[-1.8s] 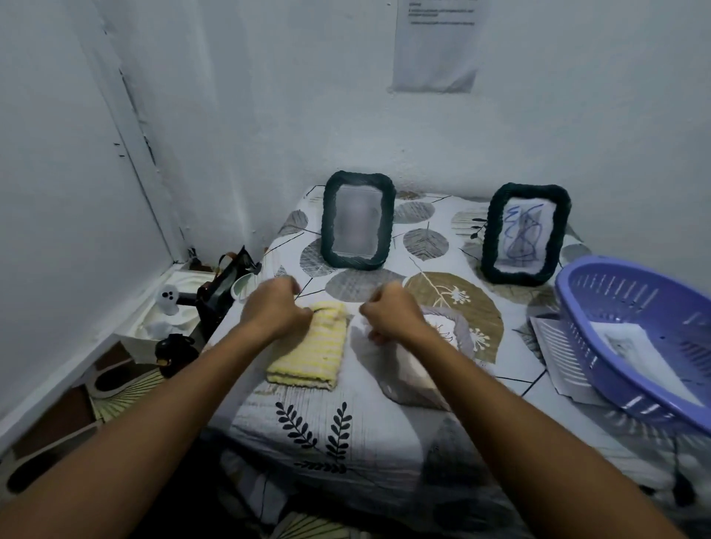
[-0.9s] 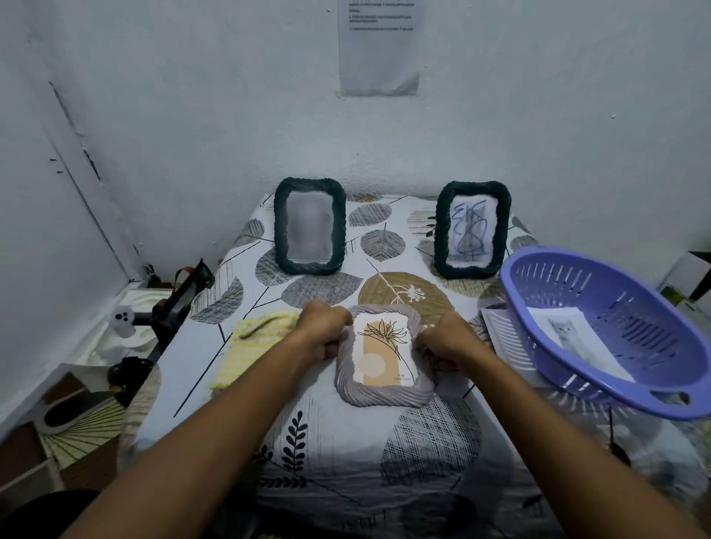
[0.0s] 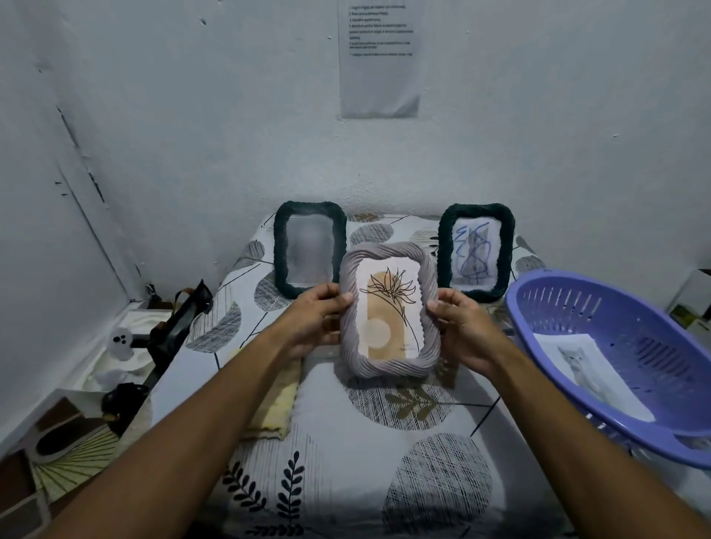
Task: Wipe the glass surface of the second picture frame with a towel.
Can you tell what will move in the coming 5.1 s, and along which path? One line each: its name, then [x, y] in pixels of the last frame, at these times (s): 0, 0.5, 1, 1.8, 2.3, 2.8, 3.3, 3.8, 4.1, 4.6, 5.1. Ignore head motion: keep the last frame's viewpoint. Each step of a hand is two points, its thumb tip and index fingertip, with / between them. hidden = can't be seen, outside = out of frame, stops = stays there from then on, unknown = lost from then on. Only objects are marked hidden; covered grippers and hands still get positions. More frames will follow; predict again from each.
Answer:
grey rope-textured picture frame: [389, 310] [385, 302] [387, 261] [386, 261] [389, 257] [394, 251] [393, 251] [393, 252] [396, 246] [394, 252] [393, 252]
left hand: [354, 299]/[351, 298] [350, 283]/[359, 283] [352, 241]/[364, 244] [353, 254]/[364, 264] [354, 273]/[352, 269] [360, 265]/[358, 266] [359, 263]/[359, 266] [358, 266]/[358, 269] [360, 261]/[358, 261] [359, 266]/[359, 269] [359, 270]/[360, 275]
right hand: [426, 307]/[426, 299] [419, 298]/[412, 290] [419, 260]/[416, 255] [417, 271]/[409, 272] [420, 283]/[420, 278] [418, 276]/[423, 276] [420, 274]/[423, 274] [421, 275]/[420, 276] [422, 269]/[419, 272] [422, 273]/[421, 278] [421, 275]/[420, 281]

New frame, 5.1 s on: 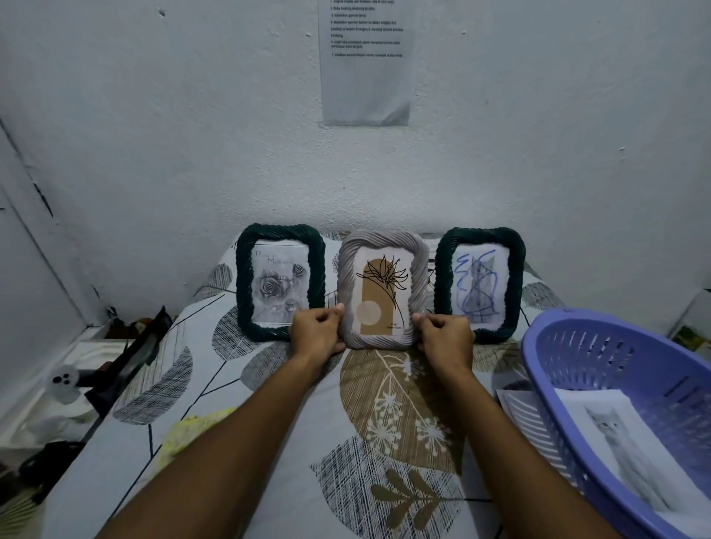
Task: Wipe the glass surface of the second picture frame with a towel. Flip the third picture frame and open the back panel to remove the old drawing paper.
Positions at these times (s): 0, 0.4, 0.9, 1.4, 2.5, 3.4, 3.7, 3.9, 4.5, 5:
dark green picture frame with blue scribbles: [479, 286] [479, 286] [479, 286] [480, 285] [417, 312] [388, 382] [393, 381] [375, 411] [377, 479] [376, 482]
brown cardboard back panel: hidden hidden hidden hidden hidden [421, 410] [398, 390] [377, 416] [377, 486] [375, 487]
drawing paper with grey sketch: [479, 286] [479, 286] [479, 286] [481, 283] [415, 309] hidden hidden hidden hidden hidden
left hand: [341, 307]/[342, 311] [329, 315]/[334, 322] [470, 244]/[463, 252] [491, 260]/[438, 250] [350, 288]/[342, 265] [435, 370]/[406, 342] [343, 351]/[343, 338] [314, 390]/[321, 383] [304, 471]/[311, 471] [317, 420]/[316, 412]
right hand: [416, 312]/[414, 319] [422, 319]/[419, 327] [539, 232]/[543, 244] [515, 250]/[525, 259] [475, 265]/[469, 267] [394, 319]/[404, 334] [420, 282]/[408, 300] [445, 351]/[441, 352] [434, 446]/[434, 448] [436, 407]/[427, 407]

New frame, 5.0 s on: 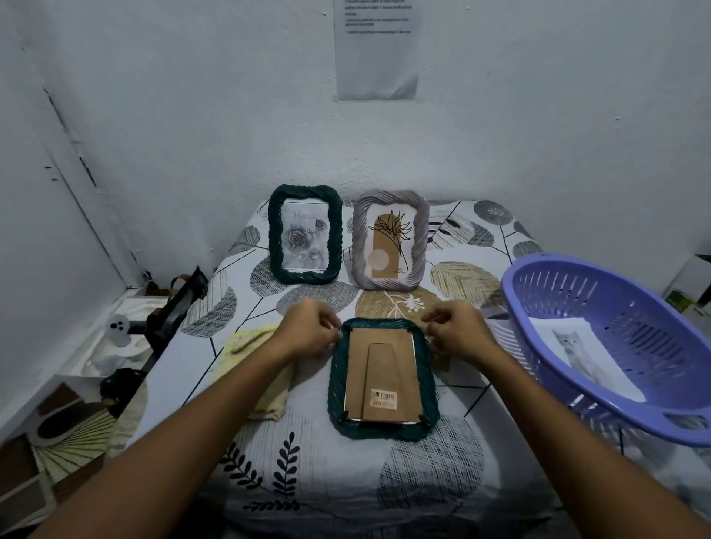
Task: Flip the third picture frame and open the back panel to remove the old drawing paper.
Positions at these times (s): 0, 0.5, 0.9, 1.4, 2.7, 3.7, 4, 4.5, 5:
left hand: [338, 334]/[337, 329] [358, 328]/[341, 330] [353, 332]/[342, 329] [353, 332]/[341, 328] [350, 424]/[329, 374] [340, 413]/[329, 383] [336, 412]/[328, 382] [331, 413]/[328, 381] [334, 368]/[326, 362]
right hand: [431, 327]/[424, 326] [401, 328]/[412, 331] [409, 330]/[415, 334] [410, 330]/[414, 333] [420, 430]/[444, 398] [423, 424]/[437, 420] [427, 421]/[437, 420] [433, 422]/[439, 412] [376, 356]/[389, 340]

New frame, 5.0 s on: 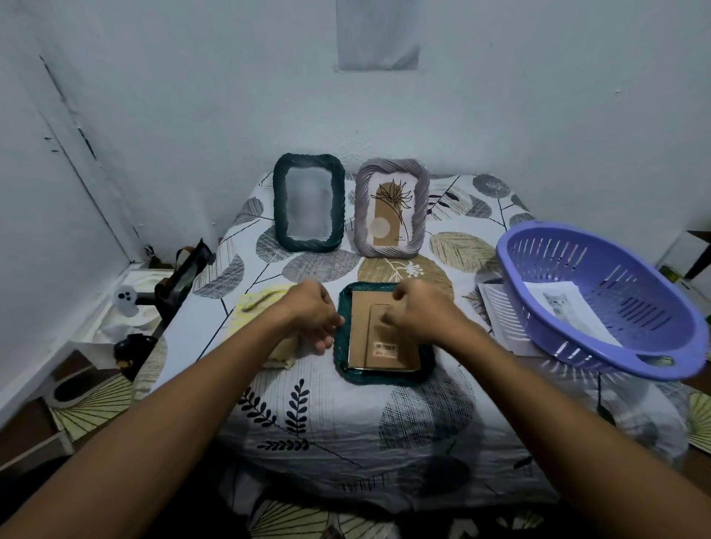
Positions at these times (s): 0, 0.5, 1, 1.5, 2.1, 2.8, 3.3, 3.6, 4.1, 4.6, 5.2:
dark green picture frame with blue scribbles: [383, 333] [383, 332] [382, 331] [383, 332] [382, 332] [384, 332] [368, 333] [360, 331] stops
brown cardboard back panel: [383, 330] [383, 329] [387, 323] [385, 327] [384, 326] [401, 305] [437, 313] [446, 321] [440, 327] [443, 334] [443, 334]
drawing paper with grey sketch: hidden hidden hidden hidden hidden [381, 331] [368, 331] [359, 331] stops
left hand: [339, 323]/[332, 318] [334, 323]/[332, 312] [354, 316]/[338, 316] [349, 315]/[336, 319] [352, 322]/[337, 316] [346, 330]/[334, 328] [334, 327]/[322, 322] [324, 325]/[314, 317] [321, 325]/[309, 318] [341, 315]/[323, 319] [343, 324]/[324, 324]
right hand: [378, 311]/[390, 298] [361, 319]/[378, 313] [376, 299]/[381, 308] [368, 306]/[377, 318] [370, 301]/[374, 309] [398, 278]/[398, 286] [424, 288]/[426, 300] [426, 301]/[432, 312] [423, 305]/[435, 309] [373, 319]/[402, 315] [380, 323]/[394, 315]

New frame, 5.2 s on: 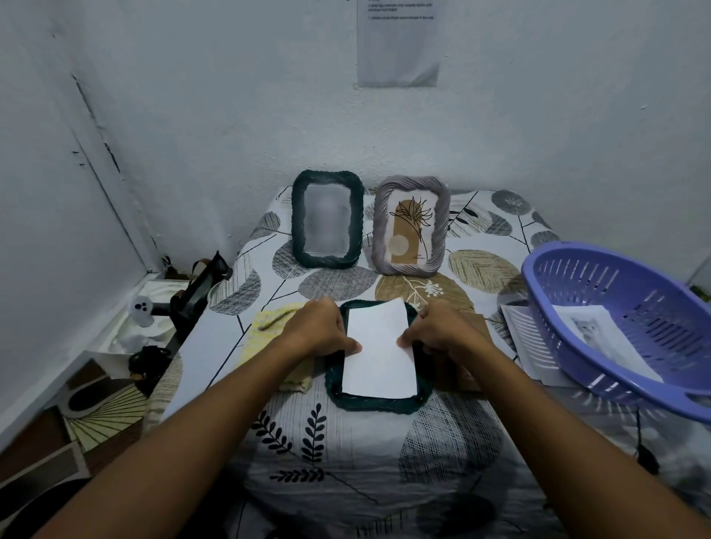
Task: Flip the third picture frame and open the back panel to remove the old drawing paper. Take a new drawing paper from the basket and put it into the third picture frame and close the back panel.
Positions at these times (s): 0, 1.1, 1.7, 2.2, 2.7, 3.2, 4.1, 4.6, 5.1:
drawing paper with grey sketch: [379, 349] [412, 304] [495, 322] [533, 330] [535, 332] [550, 341] [542, 344] stops
purple plastic basket: [630, 330] [630, 330] [643, 329] [657, 325] [660, 323] [656, 324] [644, 329] stops
left hand: [361, 346]/[341, 346] [385, 292]/[379, 294] [465, 307]/[460, 303] [502, 315]/[494, 311] [504, 317]/[496, 312] [521, 324]/[510, 318] [456, 285]/[456, 292] [356, 306]/[355, 303] [465, 286]/[461, 282]
right hand: [400, 346]/[414, 339] [436, 300]/[445, 301] [535, 318]/[547, 331] [557, 299]/[563, 315] [564, 299]/[569, 314] [557, 302]/[561, 313] [529, 282]/[547, 289] [451, 323]/[455, 316] [582, 283]/[574, 290]

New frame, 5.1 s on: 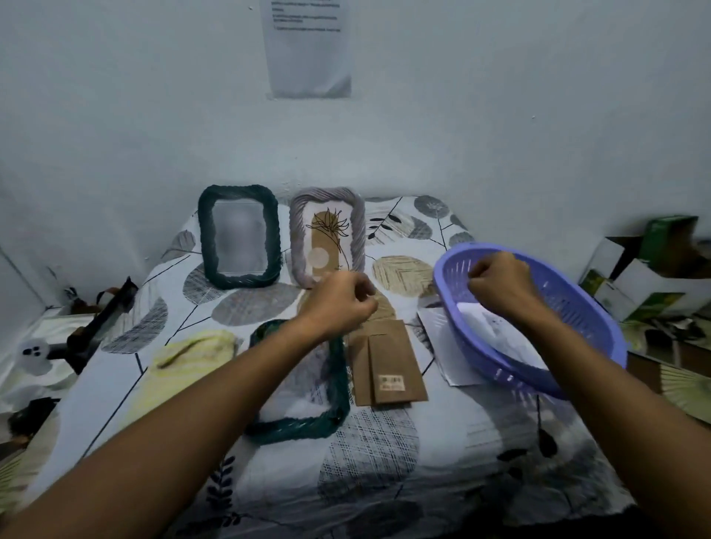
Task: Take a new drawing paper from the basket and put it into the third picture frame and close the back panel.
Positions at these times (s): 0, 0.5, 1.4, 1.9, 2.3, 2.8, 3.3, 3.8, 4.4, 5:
drawing paper with kitten sketch: [500, 336] [509, 332] [524, 311] [510, 243] [365, 251] [277, 312] [290, 361] [285, 373] stops
left hand: [378, 295]/[375, 291] [460, 295]/[446, 288] [463, 299]/[444, 289] [435, 250]/[430, 256] [376, 219]/[374, 238] [269, 280]/[277, 283] [268, 357]/[263, 348] [268, 365]/[257, 351] [287, 378]/[285, 350] [278, 410]/[281, 344]
right hand: [484, 282]/[479, 290] [498, 345]/[533, 323] [530, 309]/[544, 308] [515, 247]/[543, 249] [359, 245]/[366, 263] [318, 298]/[319, 294] [331, 344]/[331, 337] [327, 358]/[329, 350] [325, 357]/[329, 347] [318, 410]/[324, 352]

